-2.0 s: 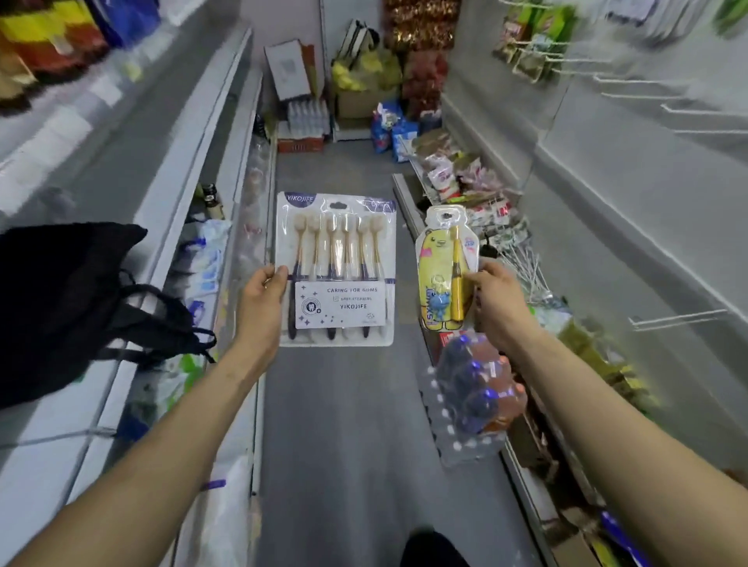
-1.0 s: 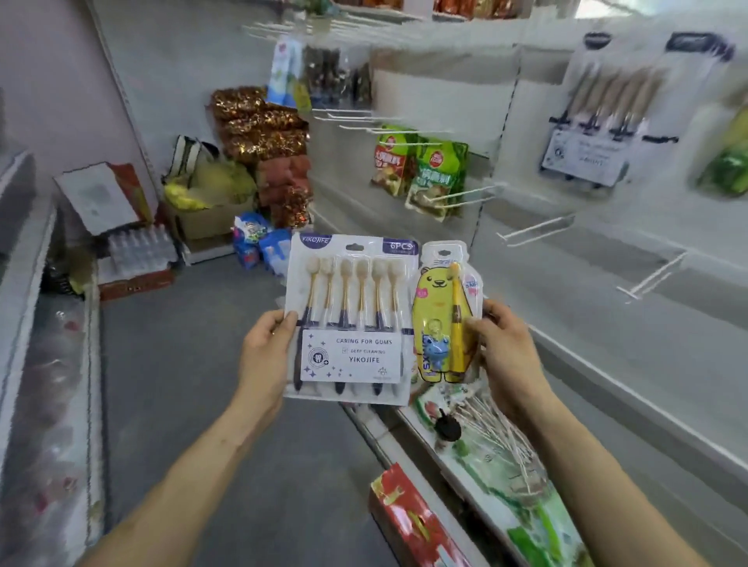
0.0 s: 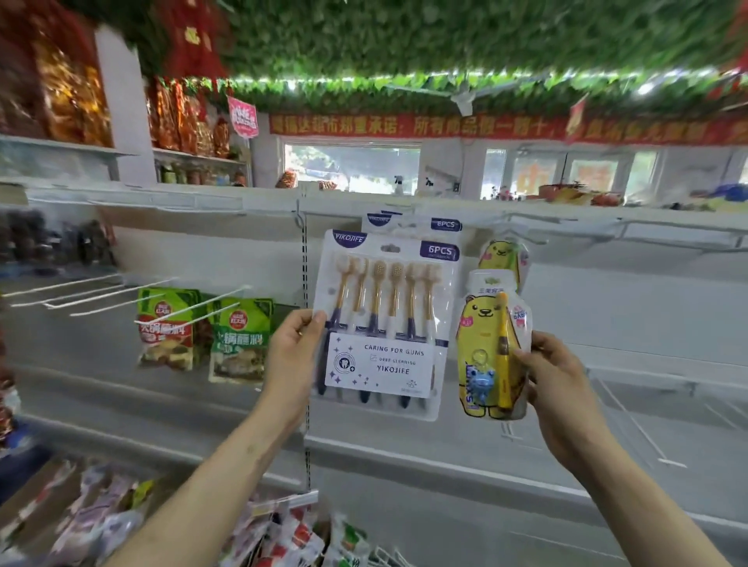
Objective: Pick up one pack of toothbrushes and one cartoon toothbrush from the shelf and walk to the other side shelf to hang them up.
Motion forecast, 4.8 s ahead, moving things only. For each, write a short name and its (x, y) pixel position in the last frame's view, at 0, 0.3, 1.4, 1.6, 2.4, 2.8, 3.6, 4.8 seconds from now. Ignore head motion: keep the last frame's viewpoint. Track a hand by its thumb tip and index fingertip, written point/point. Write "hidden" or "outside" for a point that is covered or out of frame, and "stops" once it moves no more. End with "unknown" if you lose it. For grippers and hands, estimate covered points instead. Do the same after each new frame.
white six-pack of toothbrushes: (386, 324) (394, 313) (396, 291) (399, 286) (407, 281) (402, 278) stops
yellow cartoon toothbrush pack with blue charm: (493, 345) (503, 343) (516, 352) (521, 355) (528, 363) (520, 361) (628, 341) (650, 319)
left hand: (319, 316)/(330, 319) (330, 303)/(339, 304) (339, 286)/(348, 291) (346, 282)/(355, 286) (358, 279)/(363, 282) (353, 287)/(346, 281) (631, 348)/(645, 339) (676, 310)/(682, 321)
right hand: (518, 352)/(507, 340) (520, 345)/(509, 332) (527, 349)/(515, 336) (531, 351)/(518, 338) (536, 357)/(525, 343) (530, 357)/(520, 346) (709, 352)/(700, 342) outside/(747, 317)

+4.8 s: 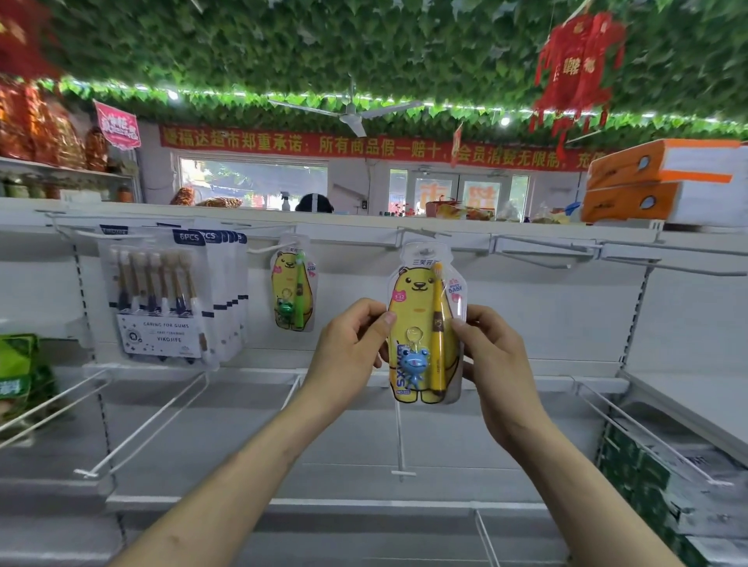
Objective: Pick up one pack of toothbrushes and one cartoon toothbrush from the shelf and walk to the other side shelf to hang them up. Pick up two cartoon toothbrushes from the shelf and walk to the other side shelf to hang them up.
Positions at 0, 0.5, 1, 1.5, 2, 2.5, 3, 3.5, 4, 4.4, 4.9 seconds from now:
yellow cartoon toothbrush pack with blue charm: (425, 323) (404, 299) (399, 289) (399, 291) (401, 293) (401, 293) hidden hidden hidden hidden hidden
left hand: (387, 314)/(393, 325) (378, 289)/(381, 300) (377, 283)/(379, 292) (378, 285)/(379, 289) (402, 348)/(393, 325) outside unknown
right hand: (459, 321)/(445, 317) (426, 295)/(419, 302) (419, 288)/(414, 293) (420, 300)/(419, 301) (429, 345)/(433, 320) outside unknown

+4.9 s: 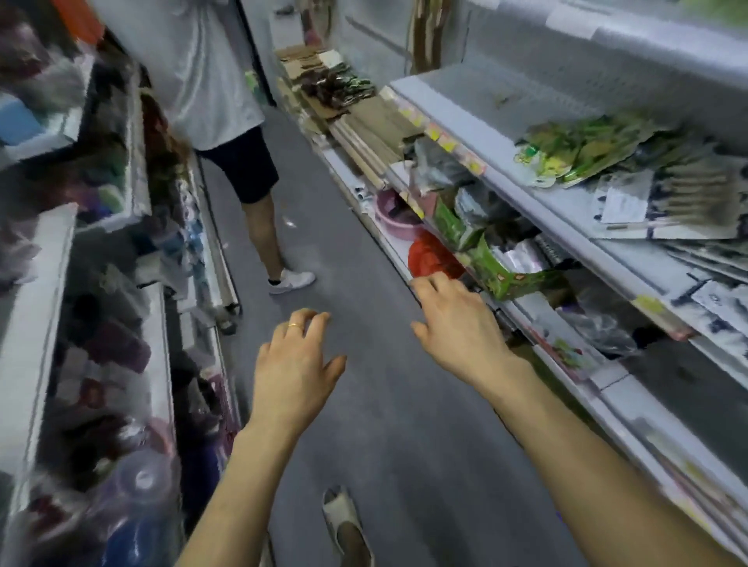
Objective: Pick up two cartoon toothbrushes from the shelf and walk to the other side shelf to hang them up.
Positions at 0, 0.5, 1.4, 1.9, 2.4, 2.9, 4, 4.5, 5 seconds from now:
green cartoon toothbrush pack: hidden (588, 167) (588, 167) (569, 179) (523, 157) (491, 155) (475, 153) (531, 175) (630, 301)
green cartoon toothbrush pack: hidden hidden (585, 122) (585, 122) (585, 122) (575, 131) (556, 140) (550, 161) (613, 307)
left hand: (343, 358)/(325, 318) (380, 198)/(382, 171) (456, 125)/(468, 115) (467, 131)/(480, 120) (497, 117)/(521, 98) (477, 116)/(478, 118) (466, 113)/(466, 119) (521, 122)/(521, 130) (608, 239)/(620, 244)
right hand: (415, 324)/(418, 289) (437, 205)/(449, 182) (535, 147)/(559, 146) (537, 162)/(569, 161) (522, 115)/(523, 114) (557, 134)/(560, 140) (557, 151)/(561, 141) (543, 174)/(548, 172) (586, 331)/(594, 323)

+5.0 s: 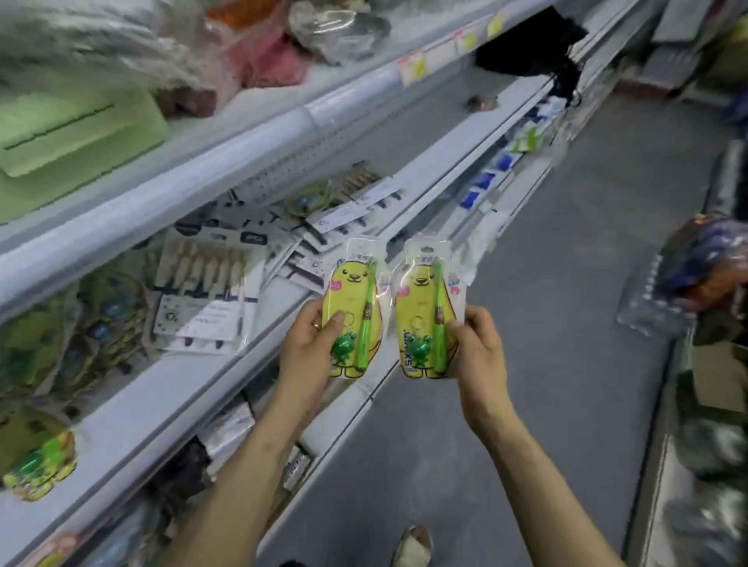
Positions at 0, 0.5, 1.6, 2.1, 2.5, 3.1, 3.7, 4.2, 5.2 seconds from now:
green cartoon toothbrush pack: (354, 309) (544, 215) (728, 56) outside outside outside outside outside outside
green cartoon toothbrush pack: (428, 309) (618, 236) outside outside outside outside outside outside outside
left hand: (339, 317)/(342, 308) (528, 219)/(532, 214) (709, 63)/(713, 63) (731, 36)/(740, 34) outside outside outside outside outside
right hand: (453, 327)/(446, 321) (634, 257)/(626, 249) outside outside outside outside outside outside outside

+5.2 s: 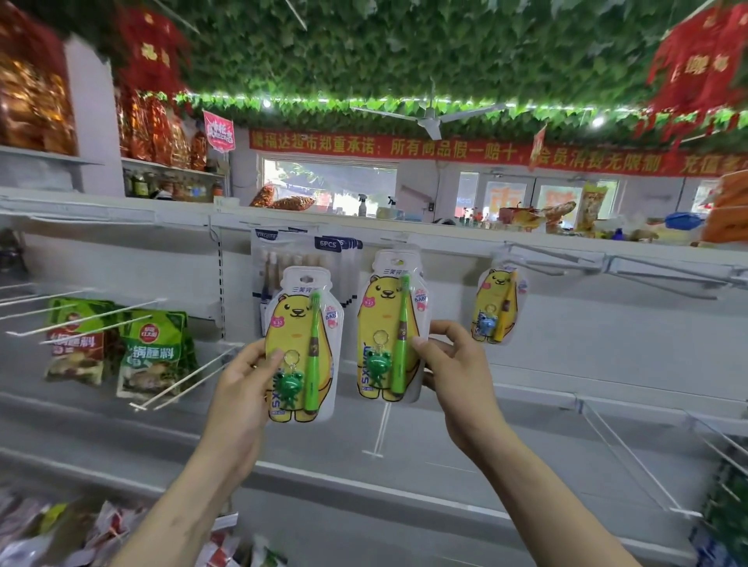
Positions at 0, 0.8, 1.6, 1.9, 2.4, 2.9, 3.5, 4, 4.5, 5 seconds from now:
green cartoon toothbrush pack: (303, 345) (311, 332) (328, 326) (327, 329) (329, 329) (324, 331) (298, 332) (320, 336) (372, 320) (379, 323)
green cartoon toothbrush pack: (392, 327) (294, 285) (248, 261) (270, 269) (260, 268) (273, 272) (348, 274) (340, 263) stops
left hand: (279, 354)/(290, 343) (292, 342)/(302, 330) (311, 335)/(321, 324) (311, 337)/(322, 327) (311, 338)/(321, 329) (305, 340)/(315, 330) (277, 341)/(286, 330) (298, 344)/(308, 334) (353, 332)/(364, 326) (355, 327)/(367, 328)
right hand: (419, 339)/(416, 333) (405, 336)/(402, 328) (411, 335)/(410, 328) (412, 336)/(411, 327) (414, 339)/(412, 330) (414, 331)/(414, 325) (419, 304)/(418, 300) (431, 325)/(432, 320) (409, 327)/(402, 322) (423, 340)/(418, 335)

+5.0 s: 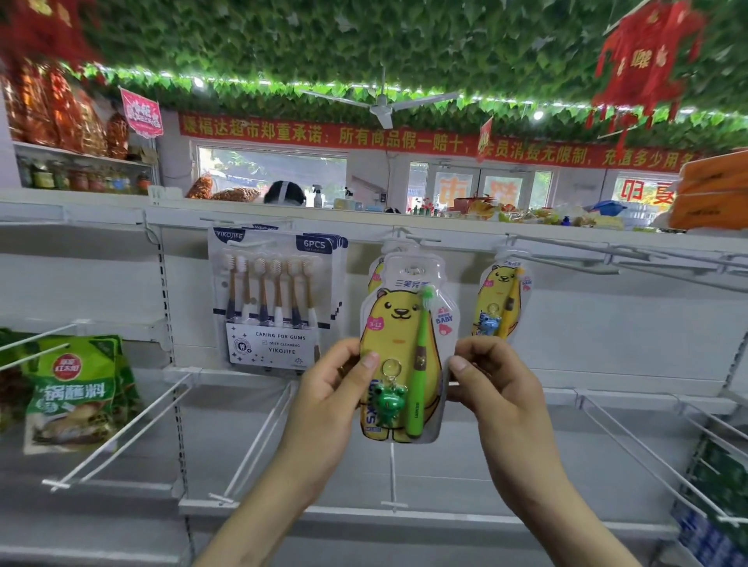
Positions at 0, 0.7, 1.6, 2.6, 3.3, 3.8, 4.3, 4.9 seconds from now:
green cartoon toothbrush pack: (406, 348) (406, 342) (397, 307) (390, 297) hidden hidden hidden hidden
left hand: (374, 356)/(390, 356) (374, 344)/(388, 345) (375, 305)/(370, 309) (462, 406)/(456, 387) outside unknown
right hand: (456, 362)/(451, 357) (454, 351)/(449, 349) (423, 308)/(422, 311) (488, 415)/(495, 400) unknown

